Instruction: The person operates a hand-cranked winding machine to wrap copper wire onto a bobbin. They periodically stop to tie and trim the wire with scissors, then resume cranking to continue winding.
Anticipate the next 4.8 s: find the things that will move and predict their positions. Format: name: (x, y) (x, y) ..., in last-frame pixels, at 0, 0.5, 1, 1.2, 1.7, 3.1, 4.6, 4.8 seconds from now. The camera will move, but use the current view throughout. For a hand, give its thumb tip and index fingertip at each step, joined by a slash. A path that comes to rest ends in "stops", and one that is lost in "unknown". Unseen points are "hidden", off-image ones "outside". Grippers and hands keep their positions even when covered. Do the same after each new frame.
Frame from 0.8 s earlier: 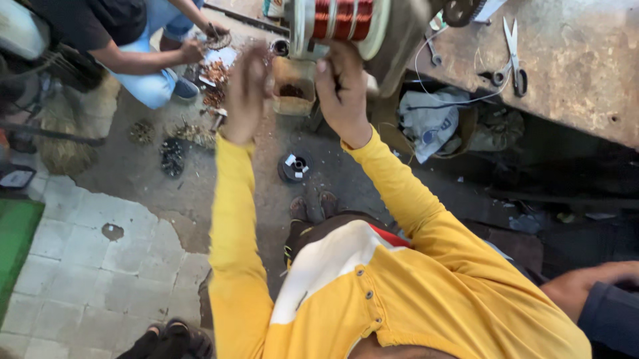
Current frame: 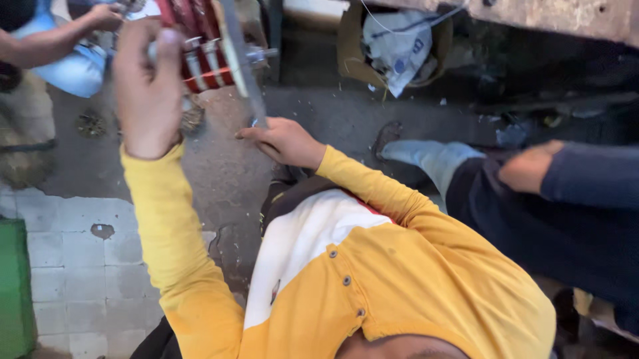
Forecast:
bobbin wound with copper wire: (200, 42) (155, 56) (150, 73) (156, 57) (192, 67) (211, 64) (176, 82) (176, 82)
white tying string: (397, 31) (400, 28) (395, 35) (393, 38) (307, 34) (126, 39) (119, 66) (109, 73)
left hand: (167, 35)/(172, 41) (139, 78)/(145, 85) (143, 100)/(148, 97) (148, 90)/(149, 85) (184, 73)/(189, 76) (207, 34)/(185, 24) (213, 40)/(197, 39) (191, 39)/(176, 32)
right hand: (266, 138)/(246, 130) (466, 8)/(471, 8) unknown

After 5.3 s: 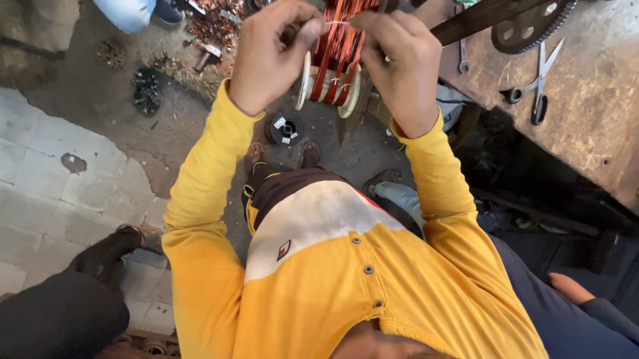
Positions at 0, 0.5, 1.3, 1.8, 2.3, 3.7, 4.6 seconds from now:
bobbin wound with copper wire: (335, 52) (335, 52) (335, 52) (346, 54) (319, 52) stops
black-handled scissors: (539, 82) (539, 82) (539, 82) (539, 82) hidden (364, 169) (310, 125)
white tying string: (339, 22) (341, 32) (343, 26) (364, 38) (383, 49) (372, 63) (363, 90)
left hand: (315, 25)/(314, 22) (330, 36)/(330, 23) (338, 37)/(323, 29) (323, 46)/(333, 32) (305, 47)/(306, 44) (279, 65)/(273, 52) (295, 78)/(289, 70)
right hand: (369, 40)/(361, 23) (350, 52)/(348, 38) (359, 23)/(353, 10) (359, 31)/(357, 13) (563, 62)/(590, 68) (400, 219)/(342, 182) (306, 172)/(296, 136)

